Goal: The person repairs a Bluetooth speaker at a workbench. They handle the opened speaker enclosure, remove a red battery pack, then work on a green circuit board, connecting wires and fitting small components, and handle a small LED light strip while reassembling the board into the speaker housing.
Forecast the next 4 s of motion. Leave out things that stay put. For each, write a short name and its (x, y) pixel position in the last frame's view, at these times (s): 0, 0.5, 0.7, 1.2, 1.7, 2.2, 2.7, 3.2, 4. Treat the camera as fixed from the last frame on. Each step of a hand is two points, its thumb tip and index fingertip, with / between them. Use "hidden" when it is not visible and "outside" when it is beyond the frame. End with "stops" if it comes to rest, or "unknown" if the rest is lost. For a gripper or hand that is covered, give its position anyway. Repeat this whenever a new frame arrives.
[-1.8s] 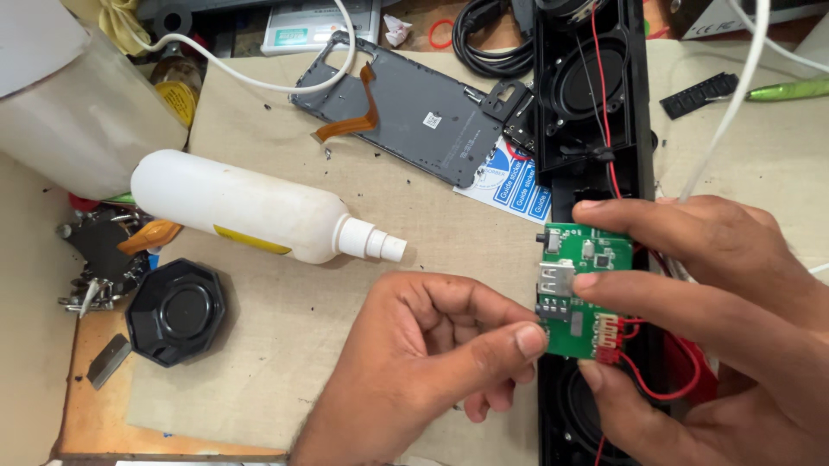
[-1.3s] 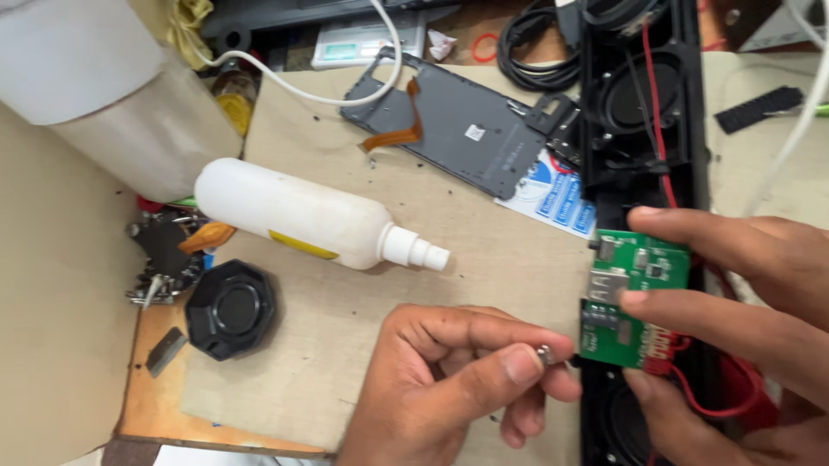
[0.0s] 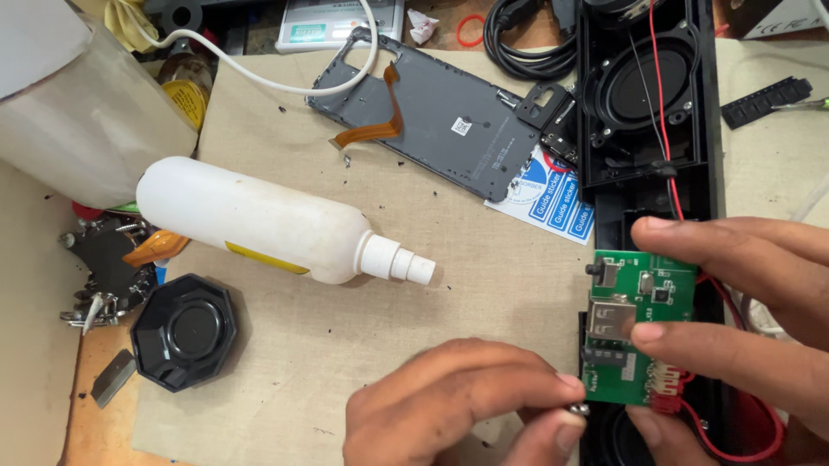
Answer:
green circuit board: (640, 329) (574, 317) stops
old silver micro-USB connector: (578, 409) (629, 443) (633, 444) (635, 448) (629, 445) (627, 443) (619, 448) (615, 451) (605, 422)
left hand: (583, 416)/(567, 387) (634, 442)/(610, 422) (633, 438)/(603, 418) (627, 450)/(607, 425) (627, 455)/(601, 424) (626, 436)/(594, 419) (620, 437)/(597, 424) (604, 438)/(598, 420) (591, 424)/(582, 398)
right hand: (625, 401)/(629, 331) (609, 427)/(623, 390) (621, 427)/(620, 393) (619, 433)/(617, 394) (615, 435)/(623, 394) (605, 452)/(624, 402) (606, 448)/(622, 405) (613, 465)/(624, 411) (582, 424)/(619, 400)

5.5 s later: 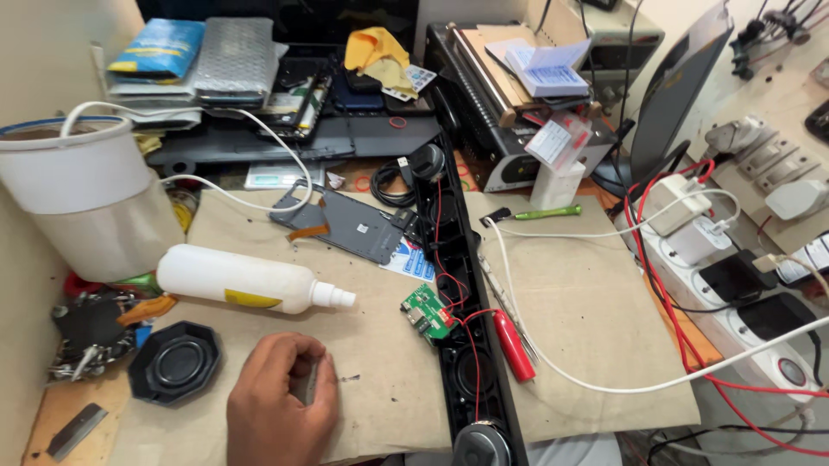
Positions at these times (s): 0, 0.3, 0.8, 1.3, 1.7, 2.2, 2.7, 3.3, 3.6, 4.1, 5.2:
small clear zip bag with label: (557, 140) (557, 140) (616, 134) (569, 242) (570, 251) stops
small clear zip bag with label: hidden hidden (558, 122) (558, 122) (557, 127) (611, 156) (550, 216) (527, 235) stops
dark phone with paper pad on top: (544, 71) (544, 71) (544, 71) (544, 71) (544, 71) (544, 71) (544, 71) (533, 67) (546, 50) (554, 48) (536, 84)
left hand: (326, 359)/(317, 352) (333, 352)/(322, 345) (332, 350)/(327, 335) (334, 351)/(331, 335) (326, 354)/(327, 337) (312, 358)/(314, 343) (312, 357)/(311, 343) (331, 358)/(327, 341) (329, 360)/(324, 344) (317, 369)/(315, 350) (329, 358)/(318, 334)
right hand: (732, 336)/(755, 313) (634, 209)/(651, 161) (654, 132)/(654, 138) (591, 259)/(585, 234) (583, 151)/(580, 127) (640, 149)/(629, 143) (574, 153)/(584, 134) (557, 101)/(545, 61) (574, 81)/(574, 59) (585, 74)/(589, 50) (505, 227)/(497, 219)

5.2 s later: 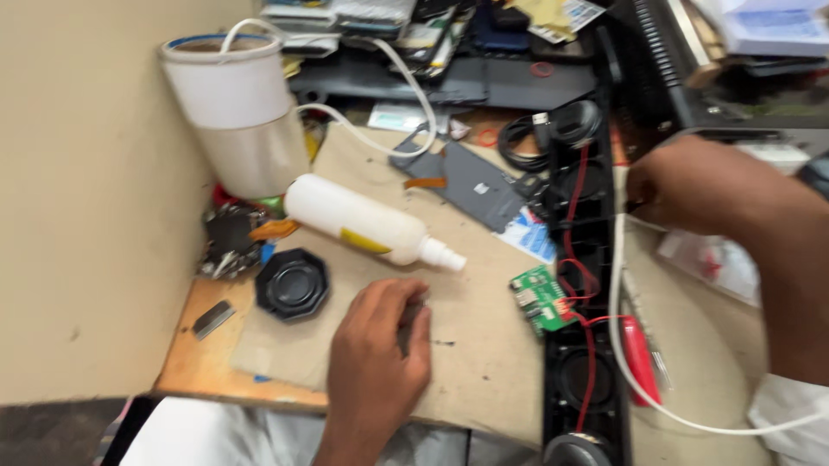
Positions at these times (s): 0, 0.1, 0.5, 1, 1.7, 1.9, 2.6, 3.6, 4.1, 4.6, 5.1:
old silver micro-USB connector: hidden hidden (424, 306) (442, 303) (470, 297) (467, 311) (456, 358) stops
black tape strip of connectors: hidden hidden (584, 192) (521, 252) (513, 275) (500, 283) (500, 280) (492, 295) (488, 282) (493, 268) (496, 271)
left hand: (424, 314)/(418, 288) (425, 316)/(420, 285) (426, 319)/(423, 287) (457, 303)/(456, 290) (486, 311)/(477, 279) (502, 301)/(496, 279) (502, 305)/(492, 284) (491, 302)/(490, 286) (491, 292)/(483, 273) (507, 307)/(498, 281) (507, 315)/(500, 289)
right hand: (649, 214)/(638, 203) (649, 208)/(646, 190) (614, 154)/(602, 138) (556, 239)/(532, 216) (556, 271)/(531, 254) (542, 284)/(523, 264) (516, 291)/(520, 272) (542, 297)/(525, 301) (526, 297)/(514, 295) (532, 298)/(516, 301) (527, 299)/(520, 304)

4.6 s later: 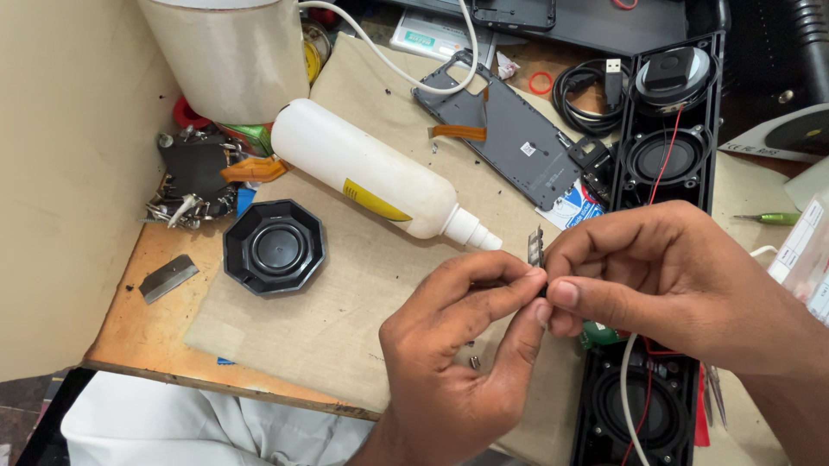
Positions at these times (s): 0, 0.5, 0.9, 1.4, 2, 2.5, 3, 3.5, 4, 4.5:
black tape strip of connectors: (538, 256) (540, 260) (542, 263) (543, 269) (541, 278) (524, 255) (518, 250) (519, 247) (516, 267) (388, 284)
left hand: (544, 304)/(540, 273) (540, 314)/(540, 282) (543, 316)/(543, 288) (530, 289)/(532, 282) (522, 285)/(531, 259) (546, 294)/(527, 263) (564, 311)/(527, 264) (535, 292)/(523, 265) (525, 279)/(519, 243) (396, 299)/(394, 263)
right hand: (571, 295)/(548, 294) (564, 293)/(550, 297) (562, 302)/(557, 306) (560, 305)/(568, 302) (574, 308)/(575, 295) (575, 282)/(554, 260) (561, 297)/(548, 240) (557, 285)/(553, 215) (548, 286)/(546, 251) (546, 322)/(533, 297)

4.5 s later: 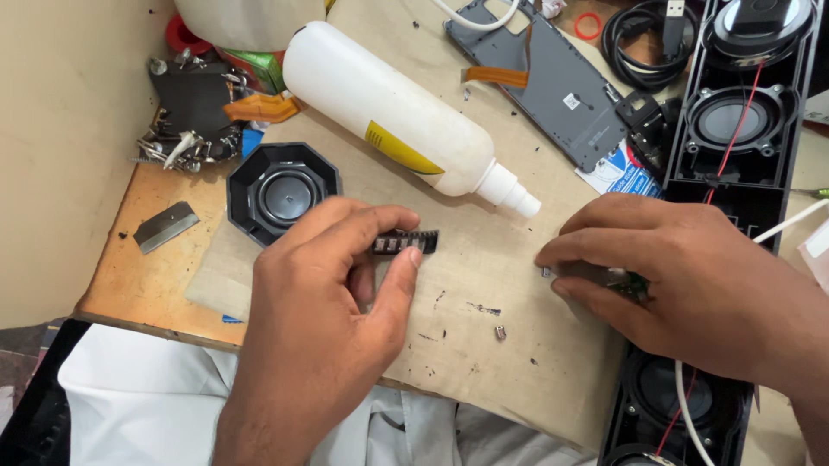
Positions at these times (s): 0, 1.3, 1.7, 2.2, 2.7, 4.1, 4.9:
green circuit board: (631, 286) (631, 286) (631, 286) (631, 286) (631, 286) (605, 269) (611, 266)
new silver micro-USB connector: (547, 272) (580, 278) (587, 282) (583, 286) (581, 287) (575, 318) hidden
left hand: (413, 259)/(412, 220) (566, 291)/(571, 258) (577, 296)/(578, 258) (563, 293)/(566, 267) (581, 298)/(569, 267) (565, 331)/(544, 240) (541, 306)/(501, 252)
right hand: (566, 291)/(552, 264) (610, 278)/(606, 248) (614, 274)/(610, 250) (613, 296)/(612, 246) (620, 295)/(612, 256) (630, 252)/(608, 223) (622, 248)/(608, 212)

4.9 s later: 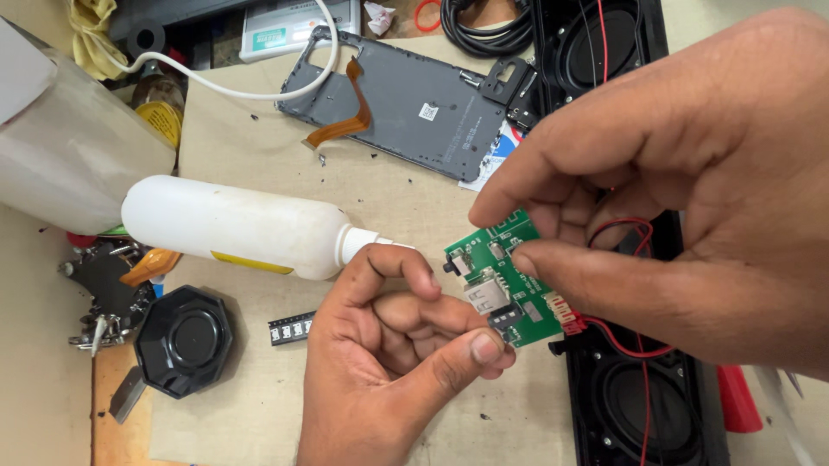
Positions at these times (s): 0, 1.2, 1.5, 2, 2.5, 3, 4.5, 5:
green circuit board: (513, 281) (516, 272) (507, 264) (512, 266) (509, 256) (500, 257) (483, 287) (502, 261)
new silver micro-USB connector: hidden (509, 323) (498, 313) (495, 321) (498, 308) (489, 304) hidden (455, 301)
left hand: (484, 334)/(434, 284) (494, 331)/(460, 301) (488, 322)/(468, 299) (479, 325)/(459, 303) (486, 322)/(484, 306) (478, 314)/(455, 276) (455, 330)/(410, 309) (459, 306)/(441, 294)
right hand: (531, 247)/(496, 215) (540, 246)/(534, 220) (537, 245)/(529, 211) (539, 236)/(532, 202) (525, 231)/(532, 201) (519, 235)/(526, 204) (526, 280)/(522, 247) (551, 250)/(540, 191)

